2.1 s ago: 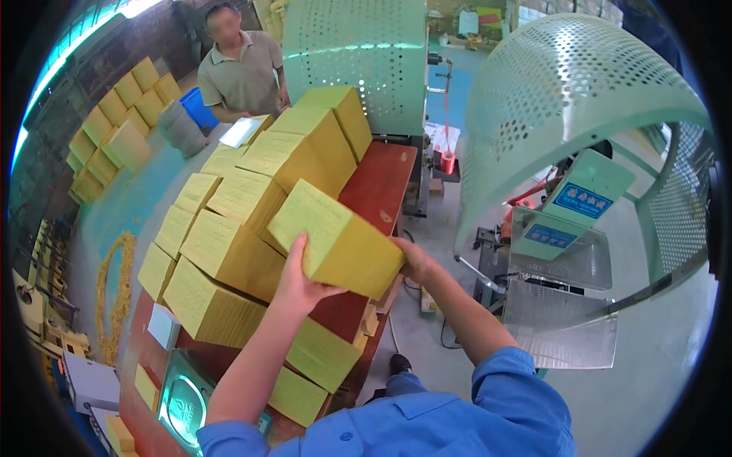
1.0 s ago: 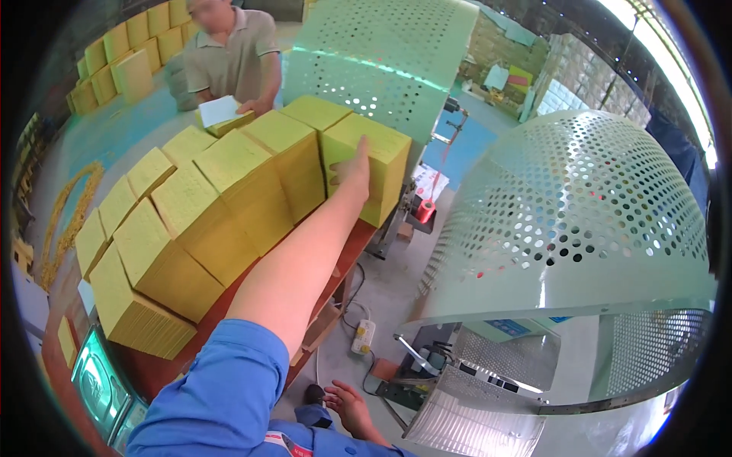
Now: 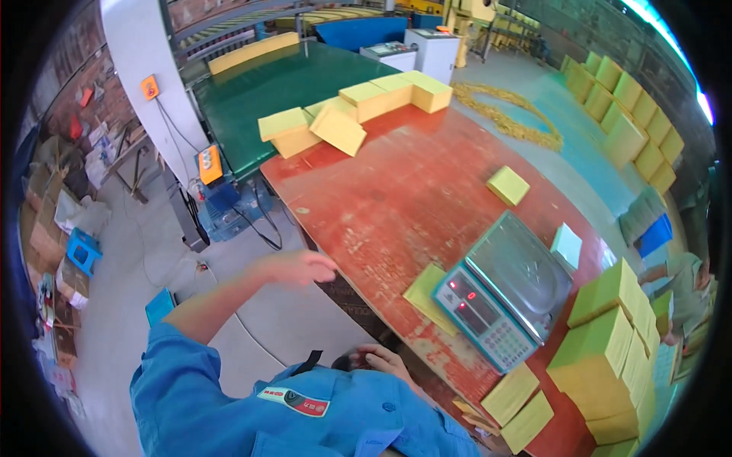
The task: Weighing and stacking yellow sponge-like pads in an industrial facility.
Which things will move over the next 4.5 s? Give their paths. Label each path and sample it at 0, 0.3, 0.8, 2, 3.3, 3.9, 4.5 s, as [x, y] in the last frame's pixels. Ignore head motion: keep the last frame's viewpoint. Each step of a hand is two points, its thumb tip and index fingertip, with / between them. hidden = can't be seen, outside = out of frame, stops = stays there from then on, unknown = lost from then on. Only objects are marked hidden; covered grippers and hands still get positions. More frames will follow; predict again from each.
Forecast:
thin bundle of yellow pads: [339, 129] [339, 129] [339, 129] [348, 156] [337, 108] [332, 111] [332, 112]
left hand: [329, 276]/[333, 269] [273, 191]/[280, 199] [319, 125]/[309, 105] [326, 142]/[325, 136] [281, 105]/[281, 101] [266, 125]/[266, 131] [270, 133]/[270, 132]
right hand: [368, 359]/[359, 351] [353, 325]/[342, 322] [349, 262]/[341, 259] [335, 173]/[333, 175] [346, 108]/[346, 113] [340, 114]/[340, 118] [336, 123]/[351, 126]

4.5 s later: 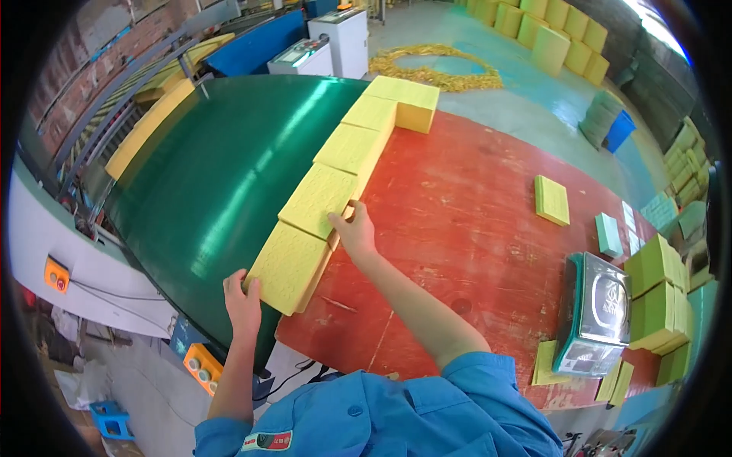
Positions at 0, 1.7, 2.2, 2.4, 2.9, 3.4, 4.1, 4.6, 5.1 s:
stack of yellow pads: [416, 107] [410, 111] [497, 191] [500, 214] [501, 311] [508, 342] [491, 382] [535, 394] [621, 315]
stack of yellow pads: [387, 90] [384, 91] [479, 150] [486, 172] [470, 301] [478, 346] stops
left hand: [251, 279]/[246, 274] [377, 84]/[375, 85] [482, 145]/[480, 133] [488, 172]/[484, 160] [454, 299]/[435, 273] [516, 319]/[526, 289] [515, 365]/[526, 343] [518, 360]/[529, 350] [604, 296]/[606, 287]
right hand: [333, 216]/[352, 205] [478, 340]/[481, 318] [481, 335]/[487, 315] [496, 325]/[513, 307] [527, 312]/[541, 291] [520, 335]/[540, 316] [500, 407]/[489, 395] [554, 445]/[564, 419] [634, 356]/[653, 327]

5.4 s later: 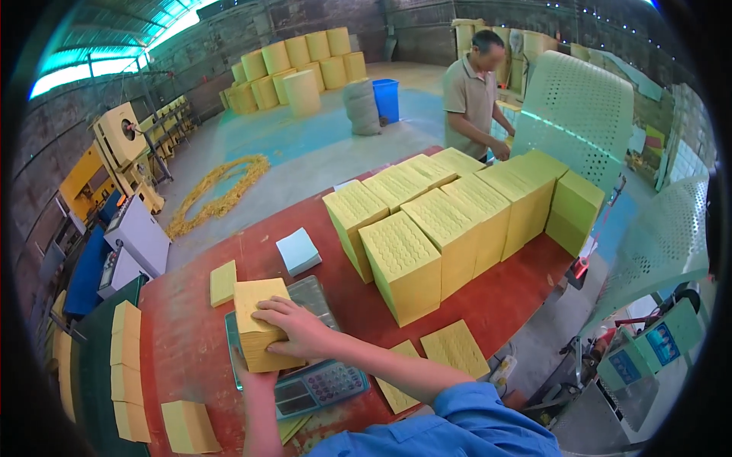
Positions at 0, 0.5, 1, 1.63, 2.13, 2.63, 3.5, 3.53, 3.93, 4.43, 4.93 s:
stack of yellow pads: [268, 326] [255, 327] [247, 313] [255, 346] stops
stack of yellow pads: [190, 427] [190, 427] [190, 427] [190, 427] [201, 445] outside outside [205, 454] [209, 296] [227, 295] [230, 297]
left hand: [234, 337]/[252, 319] [240, 366]/[251, 367] [262, 343]/[235, 316] [214, 443]/[175, 431] outside/[178, 449] outside outside outside/[194, 450] [167, 296]/[185, 287] [193, 286]/[208, 286] [195, 289]/[209, 290]
right hand: [274, 348]/[257, 313] [264, 352]/[242, 331] [265, 345]/[247, 320] [245, 436]/[232, 429] [185, 433]/[185, 421] outside/[201, 441] [236, 450]/[237, 433] [233, 443]/[233, 425] [239, 281]/[240, 278] [257, 282]/[256, 282] [261, 287]/[259, 284]

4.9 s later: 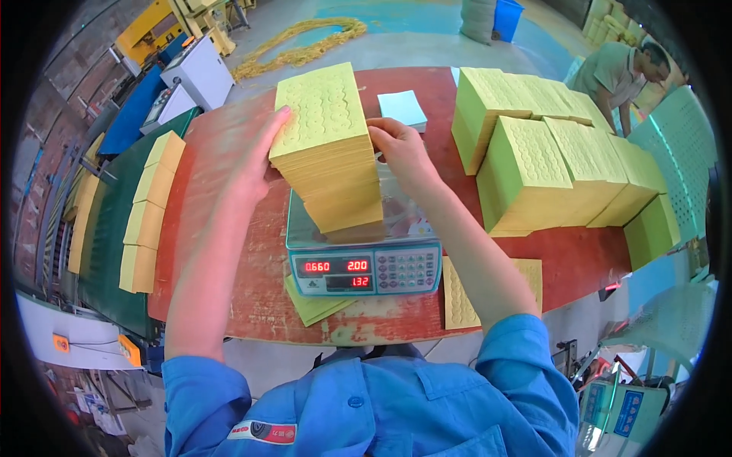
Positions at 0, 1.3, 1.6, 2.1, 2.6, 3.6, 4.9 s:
stack of yellow pads: [344, 206] [344, 206] [344, 206] [344, 206] [344, 206] [344, 206] [363, 234]
stack of yellow pads: [325, 131] [332, 127] [332, 127] [332, 127] [332, 127] [332, 127] [354, 168]
left hand: [285, 109]/[296, 118] [222, 286]/[208, 271] [222, 297]/[212, 278] [221, 292]/[212, 276] [221, 289]/[212, 274] [220, 283]/[213, 277] [324, 142]/[330, 154]
right hand: [370, 131]/[364, 128] [419, 315]/[414, 315] [408, 308]/[409, 307] [405, 305]/[409, 307] [404, 302]/[410, 305] [404, 312]/[402, 309] [427, 205]/[423, 194]

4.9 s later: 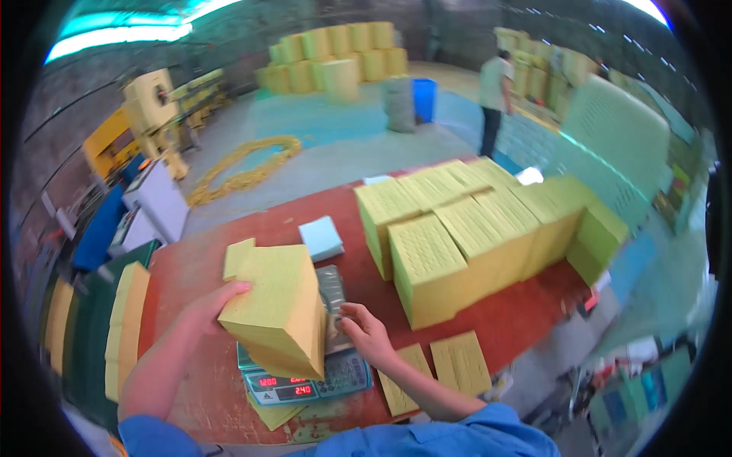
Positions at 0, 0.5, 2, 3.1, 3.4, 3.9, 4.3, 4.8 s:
stack of yellow pads: [293, 352] [321, 345] [575, 281] stops
stack of yellow pads: [272, 303] [289, 307] [588, 246] stops
left hand: [246, 285]/[257, 291] [255, 293]/[275, 293] [586, 250]/[566, 261] [197, 408]/[188, 403] [194, 411]/[184, 402] [195, 410]/[188, 407] stops
right hand: [344, 319]/[340, 310] [340, 358]/[323, 355] [505, 398]/[498, 397] [509, 331]/[511, 319] stops

